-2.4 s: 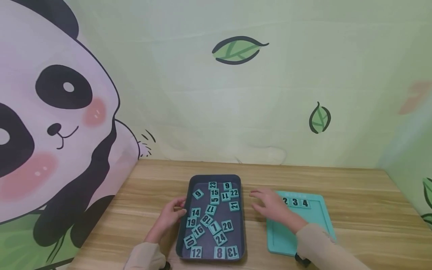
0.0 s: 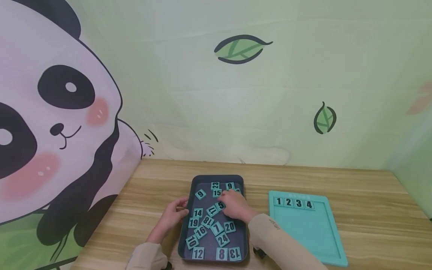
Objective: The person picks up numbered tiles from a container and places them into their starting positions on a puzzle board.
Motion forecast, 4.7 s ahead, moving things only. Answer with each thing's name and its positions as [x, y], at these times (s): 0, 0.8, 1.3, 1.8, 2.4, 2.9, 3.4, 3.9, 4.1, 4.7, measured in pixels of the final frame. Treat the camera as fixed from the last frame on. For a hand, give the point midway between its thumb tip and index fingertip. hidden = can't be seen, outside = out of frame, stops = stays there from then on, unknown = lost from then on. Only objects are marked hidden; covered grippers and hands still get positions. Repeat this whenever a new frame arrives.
teal number 5 tile: [221, 205] [232, 208] [260, 209] [289, 205] [317, 202] [321, 206] stops
right hand: [217, 199] [227, 201] [252, 204] [279, 200] [305, 195] [309, 200] [308, 200] [290, 193] [282, 193] [261, 197]

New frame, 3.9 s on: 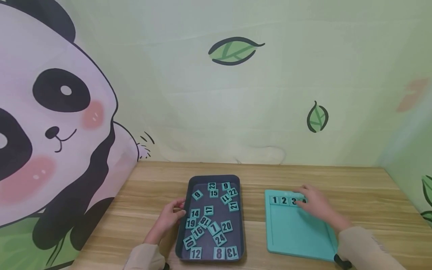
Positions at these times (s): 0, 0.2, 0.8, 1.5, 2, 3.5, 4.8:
right hand: [285, 191] [278, 191] [256, 196] [237, 207] [231, 210] [219, 189] [223, 188]

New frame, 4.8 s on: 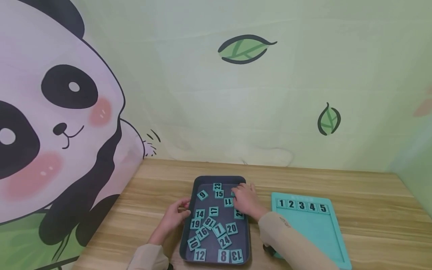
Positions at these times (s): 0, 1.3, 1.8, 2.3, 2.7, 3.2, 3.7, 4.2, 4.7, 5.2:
teal number 6 tile: hidden [221, 196] [218, 196] [220, 195] [219, 200] [234, 206] [263, 208] [283, 212] stops
right hand: [228, 189] [220, 192] [216, 193] [218, 192] [218, 194] [232, 199] [259, 202] [276, 206] [276, 206] [267, 200]

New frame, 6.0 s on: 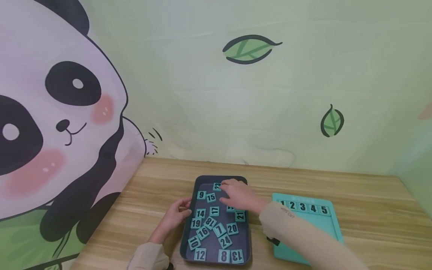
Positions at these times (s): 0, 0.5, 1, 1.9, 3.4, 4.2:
teal number 7 tile: [219, 230] [219, 230] [219, 230] [219, 230] [260, 216] [293, 215]
right hand: [217, 189] [205, 196] [206, 205] [216, 222] [254, 210] [284, 208]

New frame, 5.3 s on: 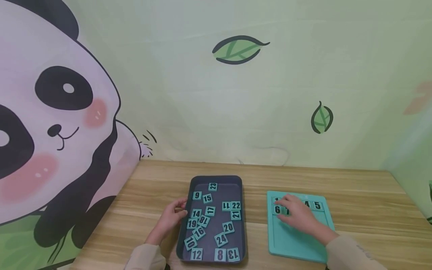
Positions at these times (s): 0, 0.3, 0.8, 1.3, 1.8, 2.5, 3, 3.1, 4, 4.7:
teal number 8 tile: [220, 255] [220, 255] [220, 255] [220, 255] [218, 252] [230, 232] [260, 219] [266, 218] [300, 212] [298, 211]
right hand: [269, 204] [253, 211] [226, 232] [216, 244] [213, 244] [228, 225] [254, 213] [260, 211] [290, 205] [287, 204]

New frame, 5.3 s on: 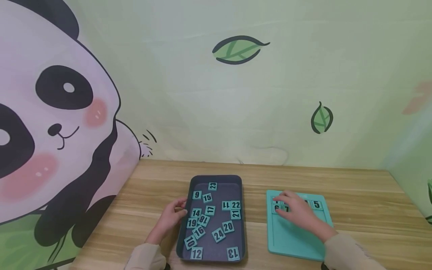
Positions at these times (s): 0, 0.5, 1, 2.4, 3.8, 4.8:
teal number 9 tile: [197, 195] [197, 195] [197, 195] [197, 195] [217, 204] [215, 204]
right hand: [267, 200] [249, 201] [236, 204] [194, 198] [217, 205] [212, 200]

